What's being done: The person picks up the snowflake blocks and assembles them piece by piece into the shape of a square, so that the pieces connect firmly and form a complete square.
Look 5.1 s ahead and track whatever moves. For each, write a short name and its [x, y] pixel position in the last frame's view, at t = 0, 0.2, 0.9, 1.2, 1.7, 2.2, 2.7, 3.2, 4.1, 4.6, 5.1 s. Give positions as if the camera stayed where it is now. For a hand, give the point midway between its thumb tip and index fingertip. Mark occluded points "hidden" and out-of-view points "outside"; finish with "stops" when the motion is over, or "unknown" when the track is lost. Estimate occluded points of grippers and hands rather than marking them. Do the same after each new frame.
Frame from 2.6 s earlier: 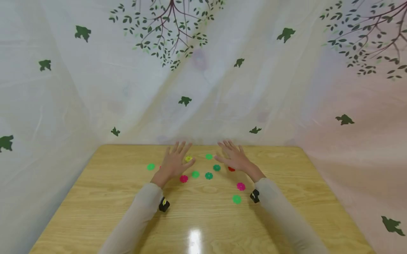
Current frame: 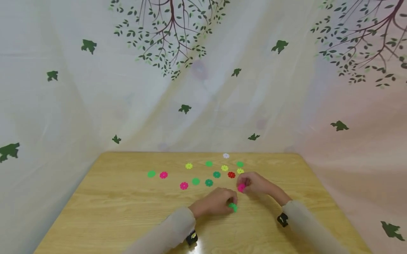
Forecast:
light green snowflake block: [233, 207] [233, 205] [211, 166] [208, 162] [204, 160] [203, 160] [203, 161] [204, 160] [201, 160] [195, 158] hidden
pink snowflake block: [242, 188] [240, 186] [227, 162] [218, 156] [209, 155] [210, 157] [209, 158] [208, 155] [206, 156] [201, 155] [199, 157]
left hand: [234, 207] [234, 205] [214, 166] [208, 159] [205, 155] [203, 157] [203, 157] [203, 157] [203, 157] [202, 157] [199, 157]
right hand: [241, 189] [240, 186] [227, 161] [218, 155] [210, 154] [210, 156] [209, 157] [209, 155] [206, 155] stops

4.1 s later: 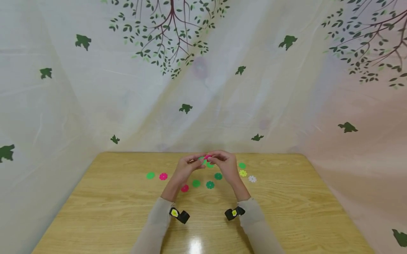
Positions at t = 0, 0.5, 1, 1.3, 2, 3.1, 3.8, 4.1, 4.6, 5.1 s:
pink snowflake block: [208, 157] [203, 157] [200, 159] [197, 158] [196, 158] [195, 156] [200, 157] [202, 159] stops
teal snowflake block: [218, 176] [218, 176] [218, 176] [218, 176] [218, 176] [214, 165] [212, 154] [210, 157] stops
left hand: [205, 158] [204, 158] [200, 158] [198, 157] [198, 157] [196, 156] [200, 159] stops
right hand: [208, 156] [206, 156] [207, 157] [211, 163] [218, 176] [216, 163] [213, 152] stops

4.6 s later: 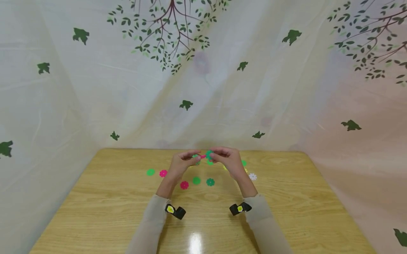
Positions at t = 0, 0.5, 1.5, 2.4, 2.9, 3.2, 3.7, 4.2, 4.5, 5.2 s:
light green snowflake block: [196, 157] [196, 156] [194, 156] [187, 156] [188, 156] [188, 157] [187, 156] [188, 156] [190, 156] [192, 158]
pink snowflake block: [203, 157] [203, 156] [201, 156] [193, 154] [194, 156] [195, 156] [194, 155] [195, 156] [197, 156] [199, 158]
teal snowflake block: [209, 155] [209, 154] [207, 156] [199, 156] [201, 157] [201, 157] [201, 156] [202, 156] [203, 156] [205, 157]
teal snowflake block: [211, 182] [211, 182] [211, 182] [211, 182] [210, 181] [212, 181] [214, 178] [213, 167] [216, 156] [214, 154]
right hand: [211, 152] [212, 152] [209, 153] [211, 178] [209, 182] [211, 182] [213, 178] [213, 165] [215, 155] [214, 153]

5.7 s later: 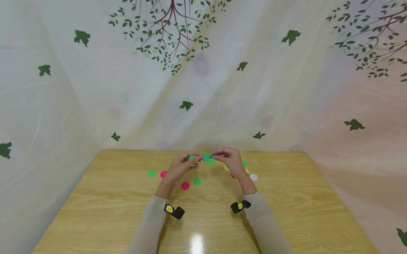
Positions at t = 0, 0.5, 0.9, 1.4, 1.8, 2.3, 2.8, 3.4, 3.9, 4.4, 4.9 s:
right hand: [213, 155] [212, 154] [211, 153] [213, 151] [213, 151] [214, 154] [212, 155] [213, 155] [213, 155] [211, 154] [228, 163]

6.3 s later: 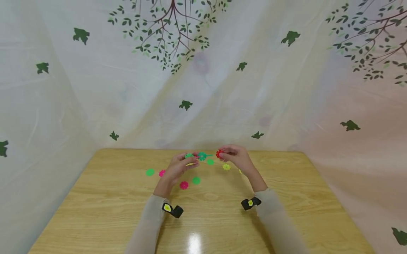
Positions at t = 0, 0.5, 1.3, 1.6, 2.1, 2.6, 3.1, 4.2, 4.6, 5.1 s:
light green snowflake block: [189, 156] [187, 154] [183, 158] [182, 157] [180, 158] [180, 159] [181, 159] [186, 162] [189, 173] [187, 174]
pink snowflake block: [195, 156] [194, 154] [188, 160] [187, 156] [184, 158] [184, 158] [185, 158] [192, 165] [195, 168] [190, 167]
teal snowflake block: [202, 156] [200, 154] [195, 157] [193, 156] [190, 156] [189, 156] [190, 157] [199, 161] [199, 163] [193, 161]
teal snowflake block: [209, 155] [208, 153] [202, 157] [199, 155] [198, 155] [197, 155] [198, 156] [201, 154] [202, 156] hidden
red snowflake block: [219, 153] [215, 152] [209, 153] [208, 152] [205, 154] [204, 154] [206, 154] [208, 150] [205, 148] [196, 147]
left hand: [198, 158] [197, 153] [201, 157] [200, 156] [198, 157] [197, 157] [198, 158] [202, 153] [203, 151] [196, 148]
right hand: [220, 153] [215, 150] [209, 151] [209, 150] [206, 151] [205, 153] [206, 153] [207, 151] stops

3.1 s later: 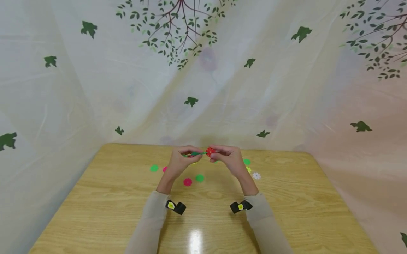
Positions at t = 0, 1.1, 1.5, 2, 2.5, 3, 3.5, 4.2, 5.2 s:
light green snowflake block: [185, 156] [190, 159] [193, 170] [191, 170] [189, 169] [188, 169] [188, 170] [189, 170] [193, 171]
pink snowflake block: [189, 155] [197, 162] [199, 165] [194, 164] [192, 162] [192, 162] [191, 162] [193, 163] [197, 165]
teal snowflake block: [195, 154] [203, 159] [203, 161] [197, 158] [196, 158] [195, 157] [195, 157] [195, 159] [200, 159]
red snowflake block: [211, 152] [213, 147] [210, 146] [201, 144] [199, 143] [199, 143] [198, 143] [200, 144] [203, 145]
yellow snowflake block: [230, 166] [230, 166] [230, 166] [230, 166] [230, 166] [230, 165] [229, 165] [217, 149] [212, 148]
left hand: [203, 155] [207, 151] [208, 149] [200, 145] [200, 143] [199, 142] [199, 142] [200, 144] [204, 144]
right hand: [211, 151] [212, 148] [209, 147] [210, 146] [221, 160] [230, 165] [229, 164] [219, 148] [213, 148]

